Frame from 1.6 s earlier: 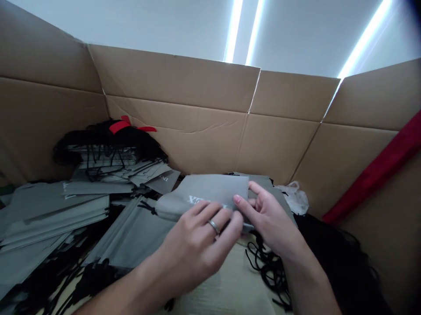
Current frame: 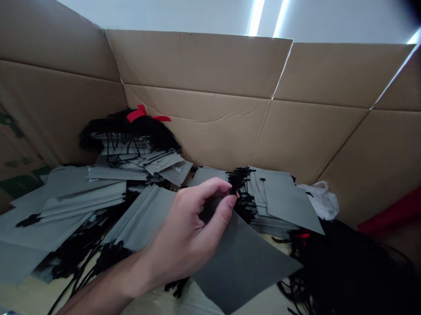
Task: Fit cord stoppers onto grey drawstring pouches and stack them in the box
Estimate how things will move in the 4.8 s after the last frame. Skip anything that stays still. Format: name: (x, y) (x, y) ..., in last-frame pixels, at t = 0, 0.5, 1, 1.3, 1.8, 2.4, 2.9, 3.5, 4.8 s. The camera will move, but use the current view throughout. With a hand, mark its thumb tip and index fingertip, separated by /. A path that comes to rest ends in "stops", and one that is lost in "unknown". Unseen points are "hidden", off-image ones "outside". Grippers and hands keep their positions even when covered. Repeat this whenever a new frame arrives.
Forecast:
grey INTEX drawstring pouch: (240, 258) (239, 262) (223, 281) (226, 276) (239, 264) (247, 271) (250, 267) (246, 280) (257, 280)
left hand: (234, 197)/(236, 201) (235, 199)/(239, 204) (245, 203)/(241, 236) (254, 212)/(248, 218) (238, 215)/(248, 215) (239, 222)/(240, 228) (229, 230)/(237, 235) (235, 246)/(245, 249) (247, 246)/(252, 251)

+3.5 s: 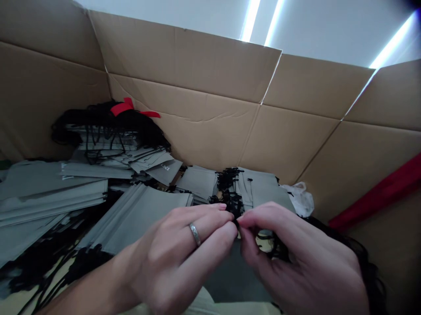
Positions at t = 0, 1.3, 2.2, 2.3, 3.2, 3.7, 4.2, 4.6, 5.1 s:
grey INTEX drawstring pouch: (234, 276) (243, 275) (242, 268) (239, 264) (233, 279) (221, 284) (229, 275) (231, 278) (224, 283)
left hand: (223, 244)/(233, 246) (235, 243)/(239, 248) (242, 232)/(248, 217) (236, 225)/(245, 225) (236, 236)/(242, 248) (238, 232)/(236, 242) (234, 226)/(234, 236) (236, 224)/(234, 236) (240, 231)/(235, 243)
right hand: (248, 224)/(240, 234) (254, 227)/(254, 232) (257, 219)/(261, 221) (258, 223)/(260, 223) (245, 245)/(247, 243) (251, 235)/(252, 225) (238, 234)/(238, 204) (243, 226)/(244, 223) (249, 230)/(252, 205)

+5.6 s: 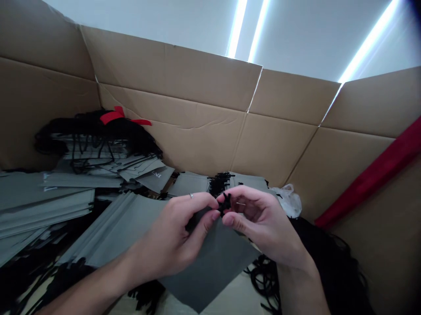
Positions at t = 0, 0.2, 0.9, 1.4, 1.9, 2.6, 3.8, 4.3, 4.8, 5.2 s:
grey INTEX drawstring pouch: (210, 262) (212, 263) (214, 269) (209, 263) (217, 261) (223, 279) (231, 299) (223, 296) (224, 285) (215, 271)
left hand: (214, 212)/(220, 219) (216, 213)/(219, 223) (218, 222)/(218, 236) (217, 218)/(218, 227) (234, 208)/(235, 207) (232, 213)/(233, 225) (235, 242)/(214, 262) (235, 223)/(219, 244) (230, 213)/(232, 223) (218, 213)/(217, 231)
right hand: (218, 223)/(220, 201) (216, 211)/(220, 202) (222, 206)/(217, 204) (224, 212)/(226, 204) (238, 200)/(238, 207) (236, 199)/(235, 211) (240, 215)/(237, 217) (236, 211)/(238, 206) (240, 203)/(230, 206) (226, 207)/(220, 213)

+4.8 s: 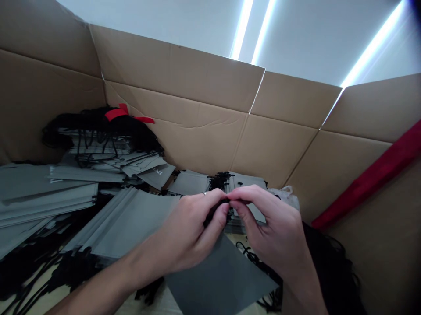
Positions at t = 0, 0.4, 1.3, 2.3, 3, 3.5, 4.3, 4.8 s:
grey INTEX drawstring pouch: (220, 273) (212, 260) (222, 273) (207, 281) (230, 292) (304, 281) (237, 257) (247, 248)
left hand: (228, 208)/(230, 218) (217, 208)/(215, 225) (233, 213)/(229, 230) (224, 214)/(227, 225) (226, 227)/(220, 255) (225, 227)/(221, 231) (235, 231)/(228, 231) (257, 222)/(246, 204)
right hand: (238, 198)/(229, 201) (225, 202)/(219, 208) (235, 205)/(228, 208) (234, 226)/(234, 231) (241, 235)/(244, 225) (286, 184)/(287, 186) (244, 212)/(243, 205) (249, 201)/(252, 196)

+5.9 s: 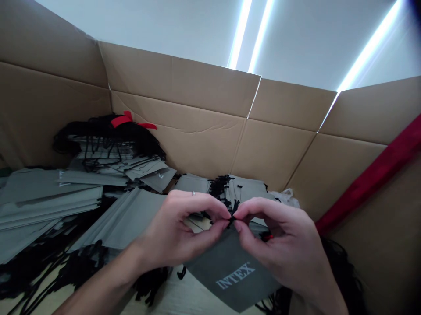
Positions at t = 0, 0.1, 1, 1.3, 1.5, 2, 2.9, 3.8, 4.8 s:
grey INTEX drawstring pouch: (232, 267) (231, 271) (226, 286) (226, 282) (233, 273) (227, 282) (230, 262) (227, 280) (225, 273)
left hand: (228, 220)/(230, 221) (227, 222)/(229, 225) (224, 235)/(228, 234) (222, 231)/(227, 233) (222, 224)/(228, 230) (217, 229)/(224, 233) (223, 218)/(229, 221) (217, 220)/(224, 226) (218, 219)/(225, 226)
right hand: (241, 221)/(236, 222) (241, 223)/(236, 224) (240, 232)/(237, 234) (235, 227)/(231, 227) (240, 226)/(234, 226) (234, 230)/(232, 230) (239, 216)/(233, 222) (236, 222)/(231, 220) (238, 219)/(233, 228)

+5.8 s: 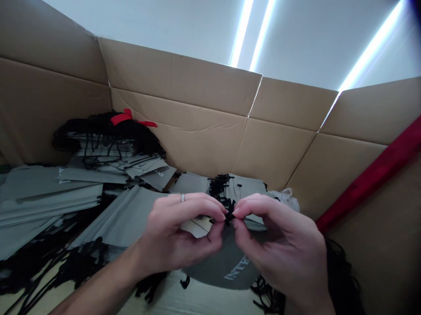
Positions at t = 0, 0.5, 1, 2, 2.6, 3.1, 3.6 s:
grey INTEX drawstring pouch: (225, 261) (225, 247) (227, 255) (222, 265) (224, 260) (224, 258) (218, 275)
left hand: (219, 217)/(223, 224) (223, 214)/(224, 218) (219, 214)/(224, 211) (224, 223)/(229, 221) (222, 217)/(228, 215) (226, 216)/(227, 232) (223, 229)/(221, 253)
right hand: (239, 217)/(237, 222) (240, 211)/(233, 218) (242, 208)/(235, 215) (238, 214)/(236, 217) (238, 211)/(236, 217) (238, 227)/(245, 189) (240, 235)/(244, 234)

